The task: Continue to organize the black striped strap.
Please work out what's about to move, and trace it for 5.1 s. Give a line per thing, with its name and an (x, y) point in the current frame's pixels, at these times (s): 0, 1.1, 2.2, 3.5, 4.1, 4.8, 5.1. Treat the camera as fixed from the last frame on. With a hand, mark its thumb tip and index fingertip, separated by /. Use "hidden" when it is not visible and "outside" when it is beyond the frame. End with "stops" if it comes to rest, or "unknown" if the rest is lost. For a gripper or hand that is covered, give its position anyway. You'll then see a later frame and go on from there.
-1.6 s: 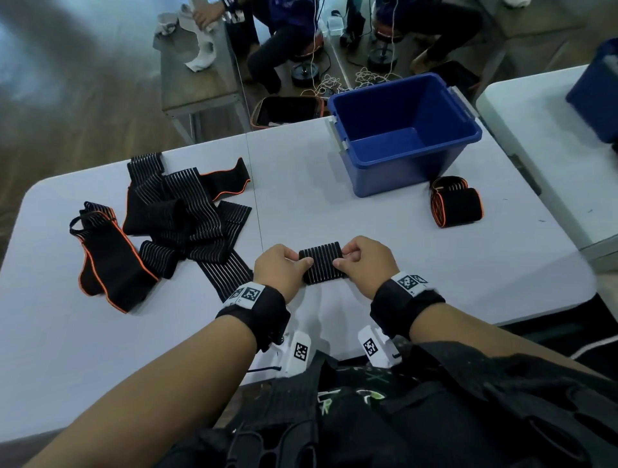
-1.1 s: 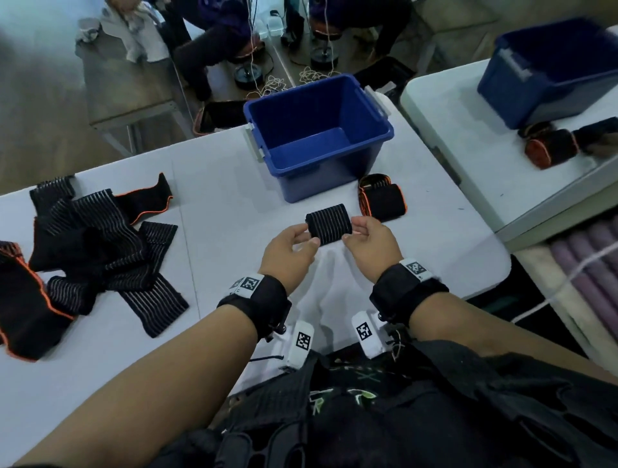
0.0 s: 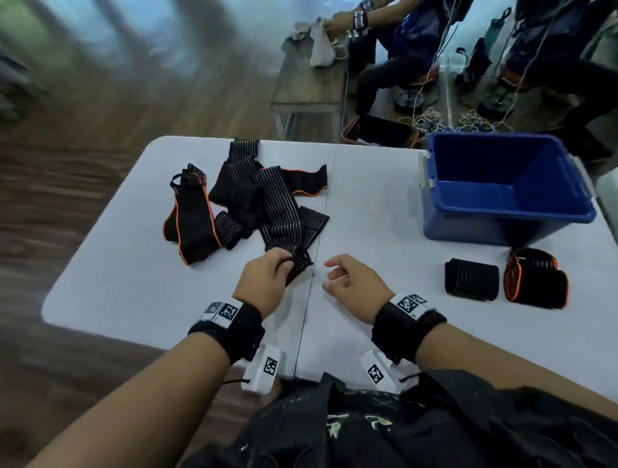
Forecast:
black striped strap: (285, 222) (285, 224) (228, 92) (287, 91) (313, 93) (342, 221) (345, 250)
left hand: (287, 261)/(291, 261) (243, 222)/(256, 207) outside outside outside (341, 106)/(354, 77) (340, 161)/(349, 144)
right hand: (324, 282)/(325, 268) (318, 249)/(318, 248) outside outside outside (342, 317)/(342, 299) (350, 334)/(362, 322)

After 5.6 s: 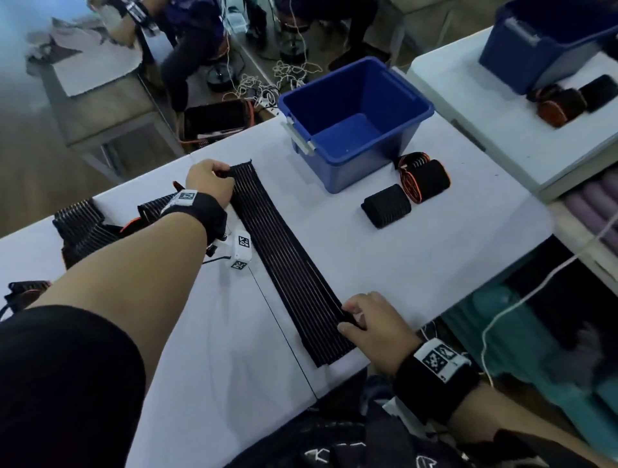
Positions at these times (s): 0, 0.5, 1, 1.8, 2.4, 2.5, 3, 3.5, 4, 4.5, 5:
black striped strap: (288, 265) (289, 260) (291, 269) (294, 265) (294, 268) (294, 268) (292, 263) (299, 279) (298, 279) (294, 281) (294, 284)
left hand: (230, 178)/(230, 169) (273, 305)/(274, 296) (294, 317)/(293, 312) (318, 342)/(302, 328) (318, 327)/(311, 326) (330, 337)/(309, 325) (313, 337)/(302, 316) (309, 322)/(307, 344) (319, 330)/(298, 316) (303, 321)/(305, 343) (304, 325)/(287, 319)
right hand: (340, 323)/(342, 308) (336, 286)/(332, 274) (338, 306)/(327, 293) (344, 322)/(356, 325) (339, 319)/(334, 301) (342, 337)/(332, 302) (345, 314)/(333, 297) (338, 303)/(358, 317) (337, 324)/(334, 305) (328, 300)/(352, 309) (329, 307)/(332, 289)

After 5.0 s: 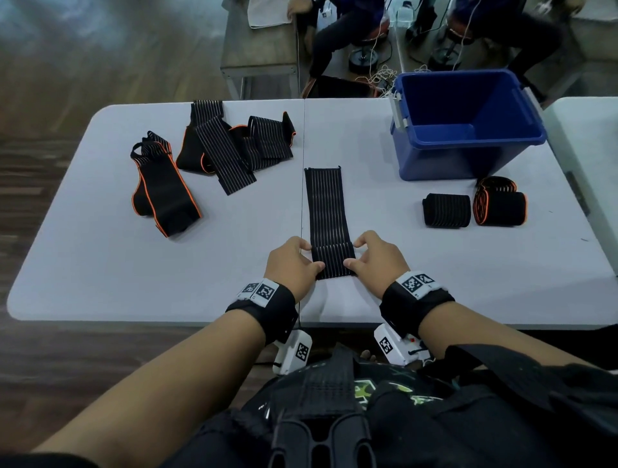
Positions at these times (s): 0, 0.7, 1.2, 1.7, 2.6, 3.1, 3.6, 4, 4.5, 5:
black striped strap: (329, 227) (327, 230) (336, 232) (333, 231) (331, 236) (330, 239) (345, 244) (374, 228) (406, 206) (406, 206)
left hand: (320, 260)/(309, 248) (321, 271)/(320, 259) (321, 251)/(313, 254) (328, 268)/(315, 236) (318, 244)/(306, 241) (323, 254)/(324, 228) (332, 240)/(320, 235) (356, 222)/(352, 221) (373, 210)/(370, 203) (240, 175)/(241, 163)
right hand: (347, 259)/(358, 248) (341, 267)/(347, 265) (344, 253)/(355, 251) (338, 263)/(349, 236) (331, 237)/(348, 222) (332, 246)/(338, 213) (349, 239)/(363, 252) (387, 232)/(392, 230) (437, 207)/(437, 200) (329, 195)/(328, 191)

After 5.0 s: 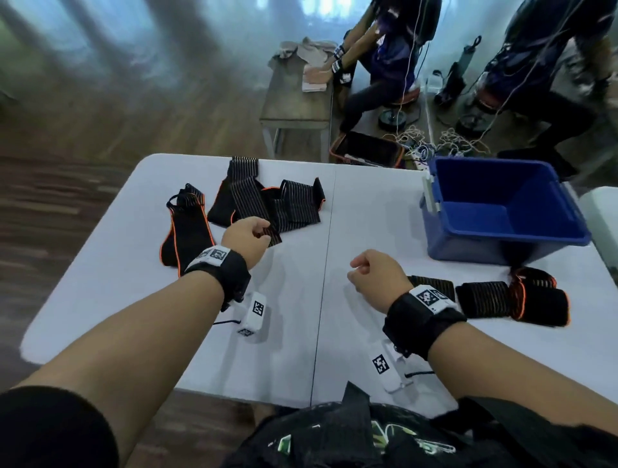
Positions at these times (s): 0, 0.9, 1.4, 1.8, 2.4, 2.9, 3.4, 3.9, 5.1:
black striped strap: (261, 203) (252, 220) (247, 226) (260, 213) (288, 99) (337, 123) (382, 112) (391, 134) (378, 177)
left hand: (266, 237)/(268, 226) (238, 248)/(247, 250) (235, 259)/(238, 244) (209, 217)/(213, 203) outside outside outside outside (347, 38)/(342, 3)
right hand: (353, 272)/(352, 267) (301, 230)/(292, 231) (299, 231)/(294, 224) (303, 195)/(295, 186) outside outside outside outside (410, 46)/(411, 1)

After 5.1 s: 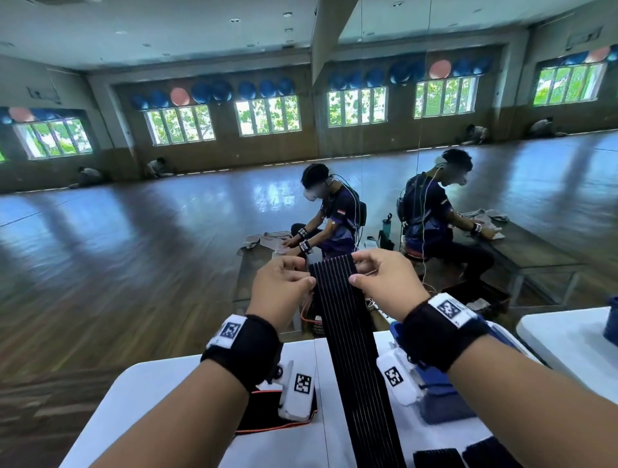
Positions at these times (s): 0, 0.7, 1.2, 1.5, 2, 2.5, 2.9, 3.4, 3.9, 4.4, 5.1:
black striped strap: (355, 359) (338, 388) outside outside outside (355, 466) outside outside (364, 466) outside outside
left hand: (312, 281)/(306, 264) (328, 429)/(336, 419) outside outside outside outside outside outside outside outside outside
right hand: (352, 279)/(345, 260) (371, 428)/(364, 420) outside outside outside outside outside outside outside outside outside

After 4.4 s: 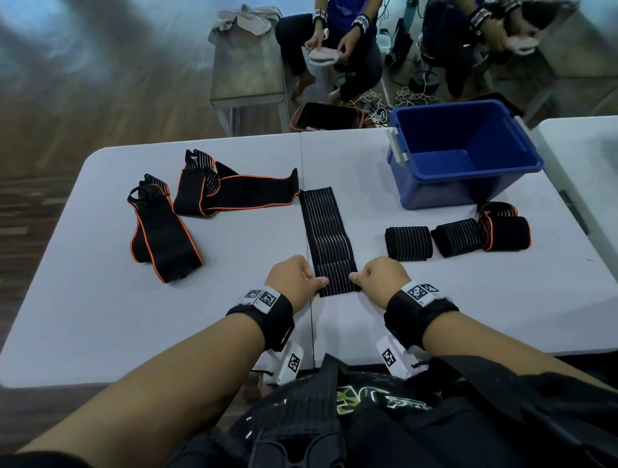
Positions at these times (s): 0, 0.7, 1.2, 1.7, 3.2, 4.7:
black striped strap: (327, 244) (330, 237) (333, 247) (323, 251) (323, 268) (523, 280)
left hand: (326, 276)/(311, 280) (321, 270)/(318, 267) (321, 264)/(304, 278) (328, 277)/(314, 263) (313, 277)/(313, 250) (406, 253)/(403, 228)
right hand: (351, 272)/(370, 287) (352, 273)/(353, 275) (351, 266)/(365, 282) (335, 273)/(345, 253) (329, 279)/(332, 248) (540, 278)/(542, 292)

